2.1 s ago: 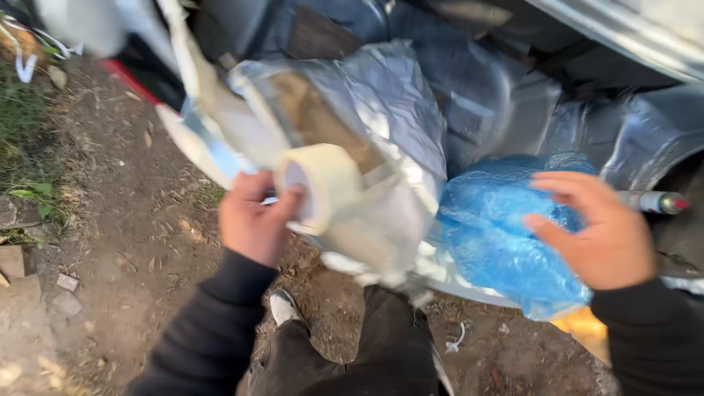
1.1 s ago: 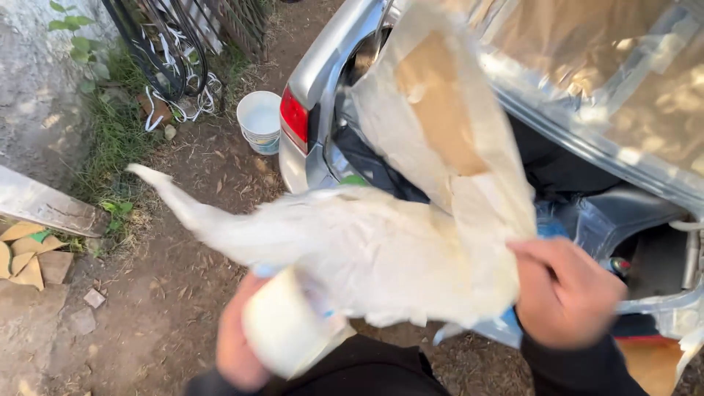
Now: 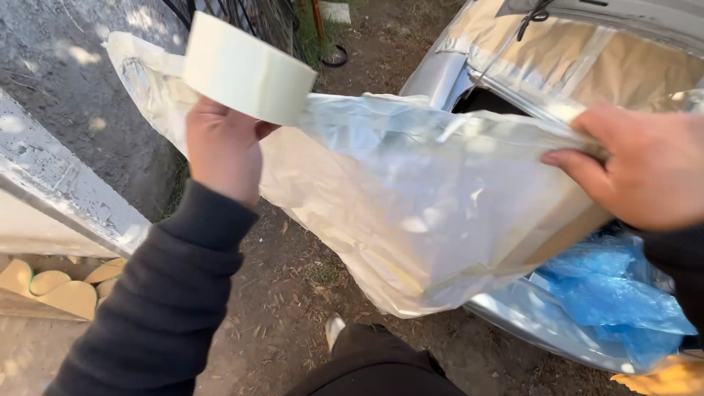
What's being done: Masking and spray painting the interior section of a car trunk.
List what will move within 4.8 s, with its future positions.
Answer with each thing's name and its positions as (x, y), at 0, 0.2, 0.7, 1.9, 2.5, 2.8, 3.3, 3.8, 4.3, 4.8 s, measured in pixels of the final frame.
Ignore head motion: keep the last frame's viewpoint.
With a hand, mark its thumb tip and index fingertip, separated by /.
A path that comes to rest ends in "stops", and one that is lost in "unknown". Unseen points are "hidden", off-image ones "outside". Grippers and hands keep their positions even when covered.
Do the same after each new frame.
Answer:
roll of masking tape: (250, 69) (274, 48) (227, 110) (479, 14) (539, 45) (540, 63) (527, 73) (520, 60) (520, 55) (532, 47)
white masking paper sheet with brown patch: (396, 198) (369, 180) (326, 100) (469, 26) (494, 52) (500, 66) (518, 61) (529, 53) (530, 51) (543, 45)
left hand: (250, 86)/(268, 78) (270, 69)/(279, 62) (236, 97)/(239, 98) (476, 9)/(485, 11) (536, 40)/(537, 44) (541, 56)/(544, 59) (534, 66)/(543, 68) (526, 59)/(531, 63) (532, 58)/(528, 63) (540, 50)/(539, 56)
right hand: (545, 162)/(578, 137) (545, 202)/(573, 187) (417, 322)/(426, 318) (470, 116)/(472, 122) (496, 118)/(492, 129) (501, 118)/(496, 128) (500, 122)/(494, 134) (497, 126)/(491, 138) (496, 129)/(491, 139) (500, 128)/(497, 139)

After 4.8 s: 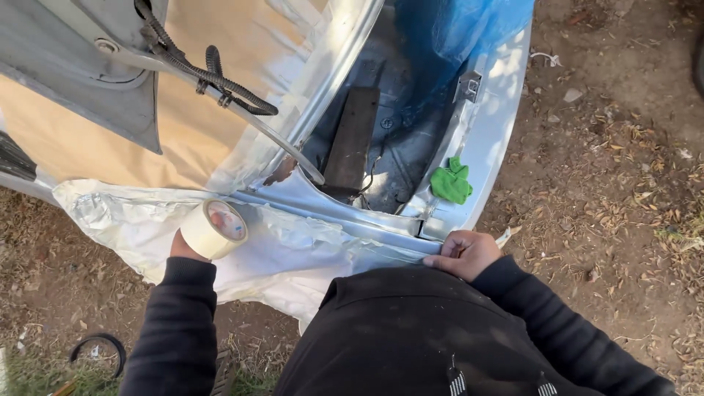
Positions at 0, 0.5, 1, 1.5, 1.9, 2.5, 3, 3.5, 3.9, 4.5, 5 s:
roll of masking tape: (215, 229) (365, 254) (379, 271) (410, 281) (491, 292) (483, 287) (469, 278) (460, 271) (457, 268) (469, 259) (466, 254)
left hand: (222, 216)/(223, 207) (332, 245)/(322, 233) (383, 314)/(364, 261) (339, 270)/(332, 270) (217, 187)/(211, 192) (258, 198)/(223, 195) (257, 198)/(224, 192) (258, 215)/(261, 202) (320, 250)/(264, 206) (365, 260)/(331, 218) (391, 271)/(354, 227)
right hand: (430, 262)/(449, 262) (398, 333)/(373, 247) (396, 314)/(391, 286) (412, 326)/(399, 270) (469, 287)/(474, 276) (452, 279)/(462, 276) (446, 273)/(456, 265) (444, 270)/(453, 265) (446, 269)/(454, 264) (463, 259)/(471, 256) (458, 254)/(471, 250)

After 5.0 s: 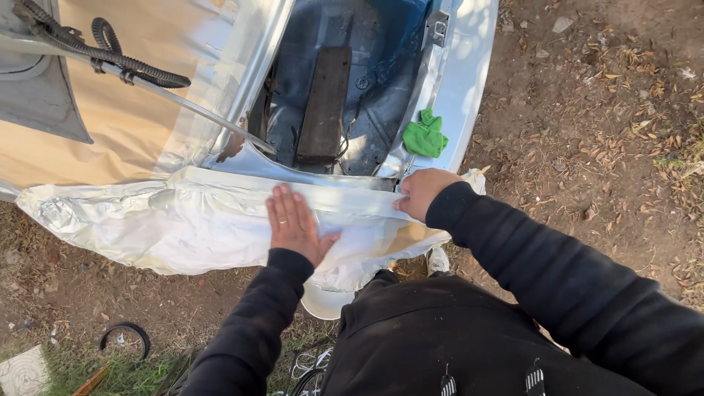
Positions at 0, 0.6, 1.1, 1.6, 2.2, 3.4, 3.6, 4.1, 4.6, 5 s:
roll of masking tape: (405, 206) (436, 210) (442, 206) (518, 247) (464, 268) (448, 280) (441, 281) (446, 275) (429, 273) (400, 238)
left hand: (336, 231)/(290, 192) (391, 238)/(382, 201) (397, 232)/(410, 199) (409, 242)/(409, 195) (389, 259)/(369, 216) (341, 256)/(323, 214) (380, 265)/(371, 224) (252, 233)/(234, 206) (212, 214)/(189, 187) (213, 192)/(215, 177)
right hand: (395, 207)/(412, 202) (431, 228)/(424, 195) (423, 202)/(422, 202) (510, 256)/(506, 243) (449, 259)/(451, 237) (434, 273)/(437, 254) (428, 274)/(431, 253) (432, 263)/(436, 245) (412, 258)/(414, 231) (374, 211)/(375, 197)

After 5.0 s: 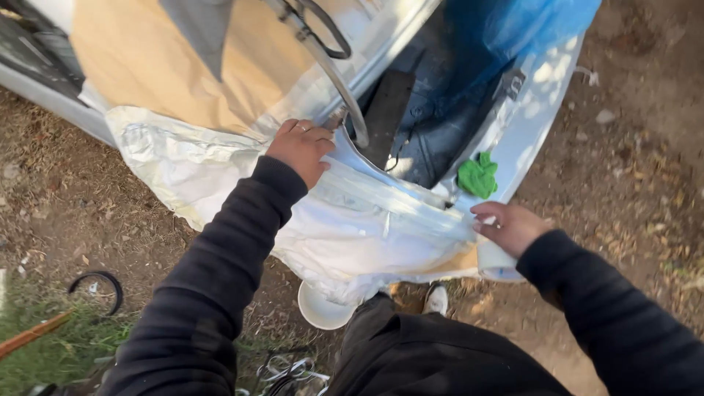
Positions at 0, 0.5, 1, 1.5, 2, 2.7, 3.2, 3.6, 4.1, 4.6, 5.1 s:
roll of masking tape: (497, 259) (499, 222) (504, 223) (485, 242) hidden hidden hidden (507, 256) (592, 258) (661, 260) (592, 198)
left hand: (326, 167)/(331, 152) (388, 181)/(390, 174) (395, 183)/(399, 181) (316, 178)/(310, 155) (298, 172)/(290, 144) (277, 161)/(286, 132) (293, 166)/(292, 156) (382, 196)/(391, 167) (396, 231)/(402, 208) (630, 291)/(611, 235) (533, 215)/(523, 196)
right hand: (476, 226)/(475, 212) (474, 208)/(470, 198) (478, 214)/(480, 213) (454, 236)/(459, 215) (431, 264)/(428, 234) (454, 228)/(466, 193) (454, 236)/(454, 198) (478, 247)/(481, 223) (584, 311)/(593, 297) (630, 271)/(616, 223) (683, 209)/(656, 180)

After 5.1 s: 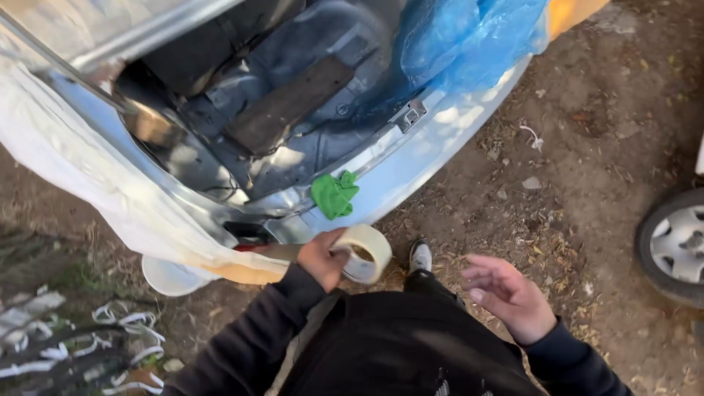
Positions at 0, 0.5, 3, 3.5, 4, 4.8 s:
roll of masking tape: (362, 254) (324, 179) (247, 233) stops
left hand: (350, 254)/(353, 231) (303, 199)/(290, 192) unknown
right hand: (477, 297)/(470, 258) (563, 294)/(561, 289) (281, 162)/(266, 137) (217, 229)/(207, 215) (162, 257)/(154, 248) (129, 232)/(125, 228)

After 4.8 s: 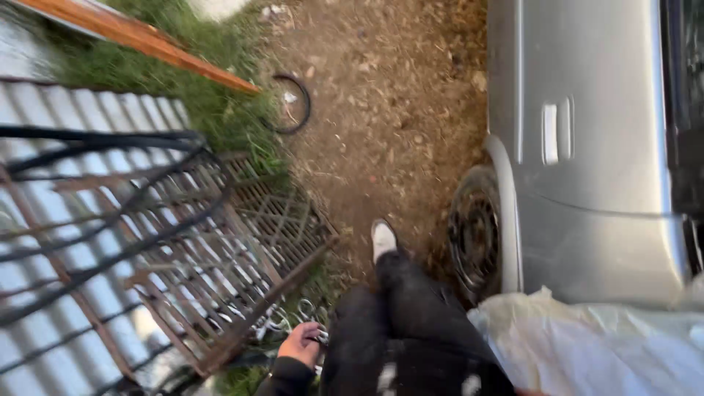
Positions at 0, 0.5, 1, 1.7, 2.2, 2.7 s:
white masking paper sheet with brown patch: (600, 350) (600, 350) (600, 350) (600, 350) (600, 350) (564, 372)
white plastic bucket: (388, 317) (388, 317) (388, 317) (388, 317) (388, 317) (434, 347)
right hand: (440, 281)/(431, 267) outside outside outside outside (492, 391)/(529, 381)

